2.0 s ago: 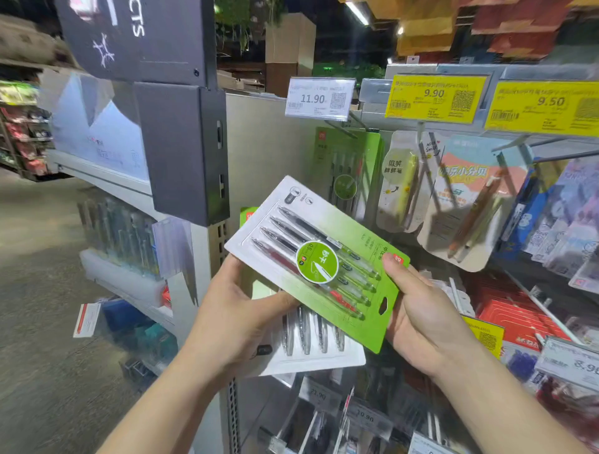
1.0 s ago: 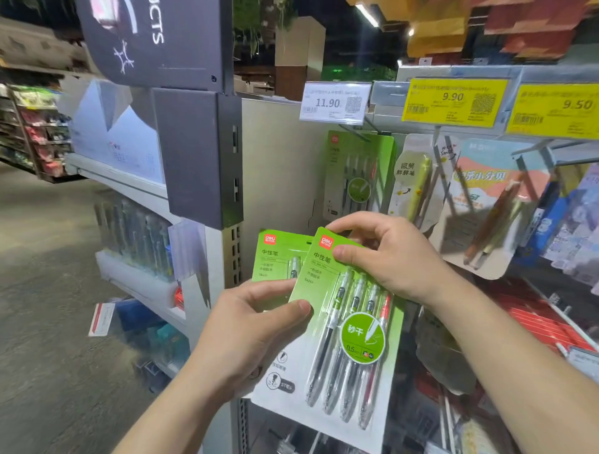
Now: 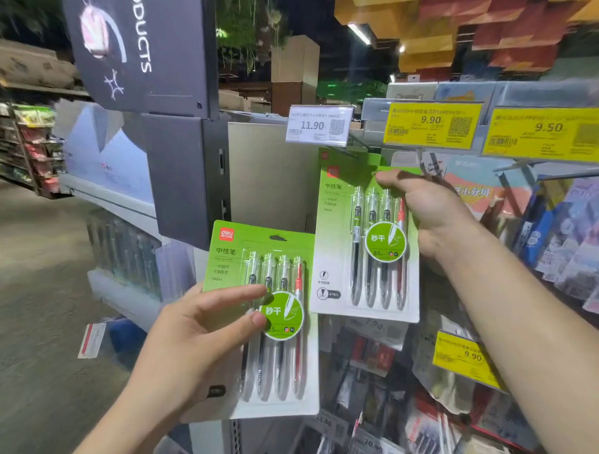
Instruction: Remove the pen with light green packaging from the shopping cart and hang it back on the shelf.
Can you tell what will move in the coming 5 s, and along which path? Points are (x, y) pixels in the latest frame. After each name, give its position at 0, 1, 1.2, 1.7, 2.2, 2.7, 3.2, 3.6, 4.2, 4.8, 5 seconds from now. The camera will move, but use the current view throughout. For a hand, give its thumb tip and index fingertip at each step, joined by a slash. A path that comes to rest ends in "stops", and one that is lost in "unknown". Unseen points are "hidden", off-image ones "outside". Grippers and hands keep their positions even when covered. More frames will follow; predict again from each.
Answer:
green Deli four-pen pack: (368, 243) (329, 206) (334, 207) (337, 202) (340, 201) (338, 200) (338, 200) (338, 200) (338, 200) hidden hidden
green Deli four-pen pack: (260, 323) (237, 332) (251, 324) (258, 316) (235, 318) (243, 335) (283, 363) (300, 375) (294, 341) (347, 255) (328, 240)
green Deli four-pen pack: hidden hidden hidden hidden hidden hidden (239, 291) (256, 308) (239, 298) (224, 308) (223, 310)
left hand: (265, 323)/(266, 289) (243, 340)/(250, 308) (249, 336)/(256, 307) (255, 334)/(261, 304) (261, 318)/(257, 301) (273, 331)/(250, 257) (290, 371)/(252, 281) (289, 382)/(282, 340) (266, 352)/(259, 318) (219, 337)/(206, 291) (208, 344)/(207, 306)
right hand: (368, 174)/(371, 178) (332, 139)/(343, 139) (331, 137)/(340, 148) (350, 144)/(359, 151) (356, 152)/(374, 152) (340, 223)/(355, 214) (302, 326)/(313, 296) (326, 310)/(341, 282) (339, 259)/(343, 254) (365, 182)/(372, 195) (343, 169)/(354, 171)

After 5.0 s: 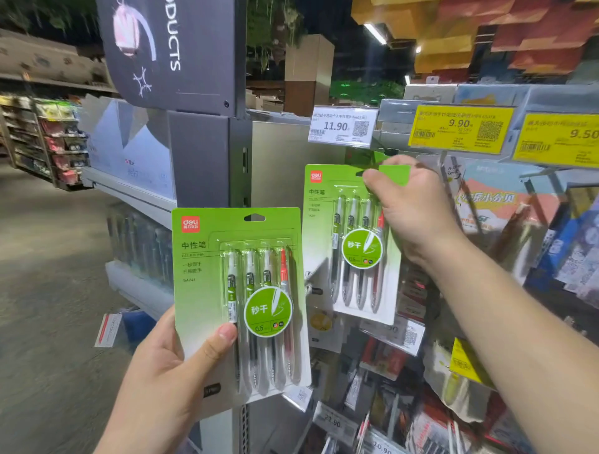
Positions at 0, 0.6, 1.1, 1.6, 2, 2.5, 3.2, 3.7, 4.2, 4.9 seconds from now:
green Deli four-pen pack: (354, 242) (336, 206) (335, 206) (347, 202) (353, 201) (353, 202) (367, 174) (367, 174) hidden hidden
green Deli four-pen pack: (243, 307) (245, 311) (253, 309) (254, 312) (256, 312) (266, 312) (299, 299) (318, 268) (329, 232) (334, 224)
left hand: (229, 340)/(228, 302) (231, 342)/(227, 301) (246, 331)/(242, 302) (246, 326)/(241, 297) (263, 340)/(246, 300) (253, 340)/(251, 301) (293, 327)/(292, 298) (317, 314)/(303, 291) (322, 280)/(315, 272) (330, 268)/(320, 256)
right hand: (365, 171)/(376, 173) (346, 147)/(348, 137) (352, 150)/(348, 137) (367, 143)/(369, 151) (374, 142)/(384, 149) (376, 178)/(376, 191) (346, 206)/(339, 221) (322, 194)/(331, 195) (335, 156)/(353, 146) (341, 138)/(361, 144)

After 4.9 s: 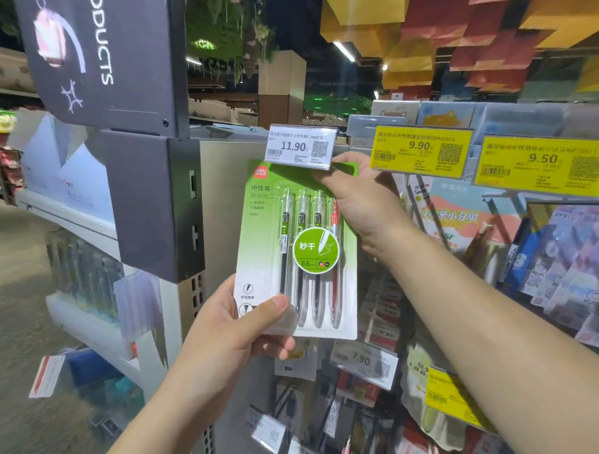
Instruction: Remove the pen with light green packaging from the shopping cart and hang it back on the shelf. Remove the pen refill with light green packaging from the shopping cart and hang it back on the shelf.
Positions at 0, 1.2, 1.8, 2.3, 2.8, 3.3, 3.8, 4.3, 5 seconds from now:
green Deli four-pen pack: (299, 248) (301, 239) (310, 228) (324, 224) (325, 220) (325, 220) hidden hidden hidden
left hand: (291, 304)/(282, 287) (288, 289)/(287, 279) (259, 323)/(264, 316) (244, 342)/(252, 337) (238, 372)/(249, 363) outside unknown
right hand: (301, 159)/(323, 164) (304, 225)/(321, 222) (315, 224)/(324, 223) (328, 217)/(352, 232) (342, 265)/(355, 255) (396, 430)/(385, 435) unknown

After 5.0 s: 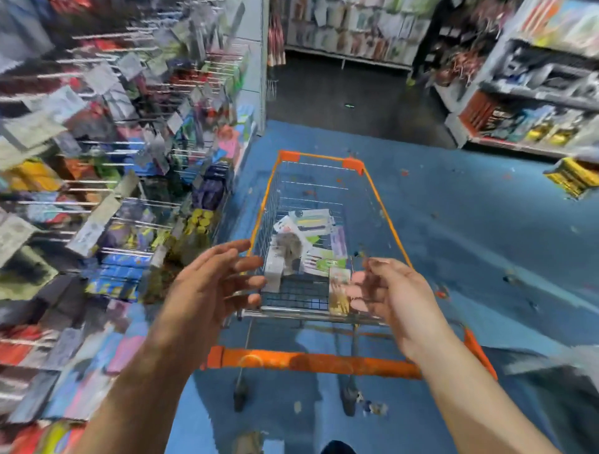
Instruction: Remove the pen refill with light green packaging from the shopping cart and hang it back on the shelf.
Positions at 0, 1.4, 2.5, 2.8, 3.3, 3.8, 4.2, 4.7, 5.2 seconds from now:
red and white pack of two black pens: hidden (294, 232) (282, 245) (285, 250) (305, 239) (303, 199) (244, 196) hidden hidden
light green two-pen pack with white back: hidden (278, 257) hidden hidden hidden (270, 183) (184, 185) hidden hidden
yellow-green pack of black pens: hidden (284, 243) (273, 252) (273, 253) (283, 250) (300, 246) (241, 274) outside hidden
left hand: (235, 253)/(249, 243) (271, 267)/(276, 271) (293, 251)/(280, 261) (287, 264)/(283, 262) (308, 253)/(301, 252) (282, 197)/(278, 201) (206, 206)/(145, 176) outside unknown
right hand: (368, 266)/(362, 265) (291, 255)/(297, 256) (278, 275)/(277, 267) (289, 270)/(288, 267) (299, 234)/(302, 235) (293, 188)/(291, 192) (228, 169)/(216, 172) unknown

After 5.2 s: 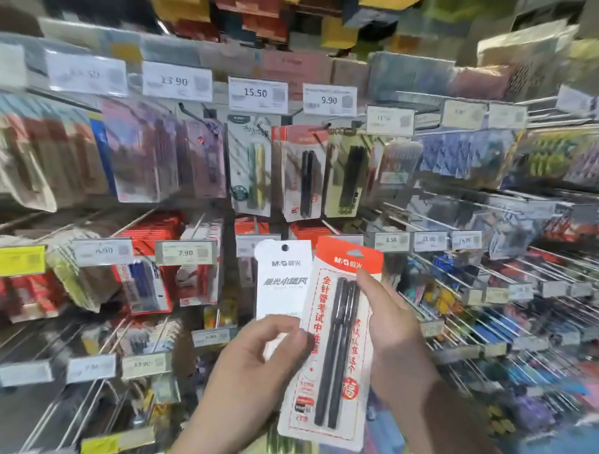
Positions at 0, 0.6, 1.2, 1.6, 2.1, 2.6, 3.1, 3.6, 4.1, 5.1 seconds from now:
red and white pack of two black pens: (334, 344) (326, 211) (317, 194) (309, 187) (307, 179) (307, 173) stops
light green two-pen pack with white back: (282, 290) (266, 226) (246, 201) (239, 201) (242, 203) (270, 187) (293, 215) (282, 226) (246, 232) (198, 266)
yellow-green pack of black pens: (271, 440) (277, 307) (252, 276) (239, 272) (236, 278) (245, 225) (240, 239) (218, 244) (199, 256) (150, 295)
left hand: (305, 329)/(309, 324) (292, 241)/(283, 244) (273, 224)/(263, 216) (256, 220)/(253, 192) (263, 226)/(238, 176) (271, 232)/(266, 185) (254, 214)/(236, 162) (229, 220)/(233, 189) (204, 206)/(222, 211) (175, 228)/(178, 262)
right hand: (351, 265)/(342, 266) (337, 142)/(326, 138) (324, 142)/(320, 152) (315, 138)/(314, 130) (308, 164)/(323, 157) (239, 174)/(287, 147) (288, 163)/(256, 182) (283, 175)/(255, 182) (248, 174)/(235, 171) (182, 197)/(175, 200)

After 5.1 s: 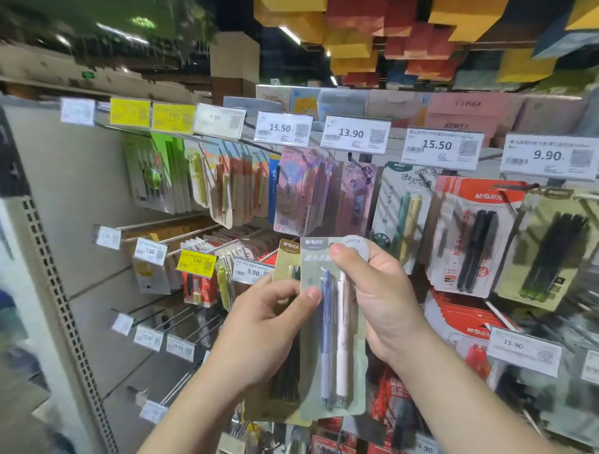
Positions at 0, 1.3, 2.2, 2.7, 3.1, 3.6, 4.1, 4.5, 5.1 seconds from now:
light green two-pen pack with white back: (333, 328) outside outside outside outside outside outside outside outside
yellow-green pack of black pens: (284, 346) outside outside outside outside outside outside outside outside
left hand: (322, 281)/(315, 317) outside outside outside outside outside (556, 453)/(541, 381) (541, 447)/(510, 375) outside/(576, 449)
right hand: (333, 247)/(325, 247) (550, 391)/(539, 387) outside/(572, 418) outside outside outside outside outside outside/(581, 443)

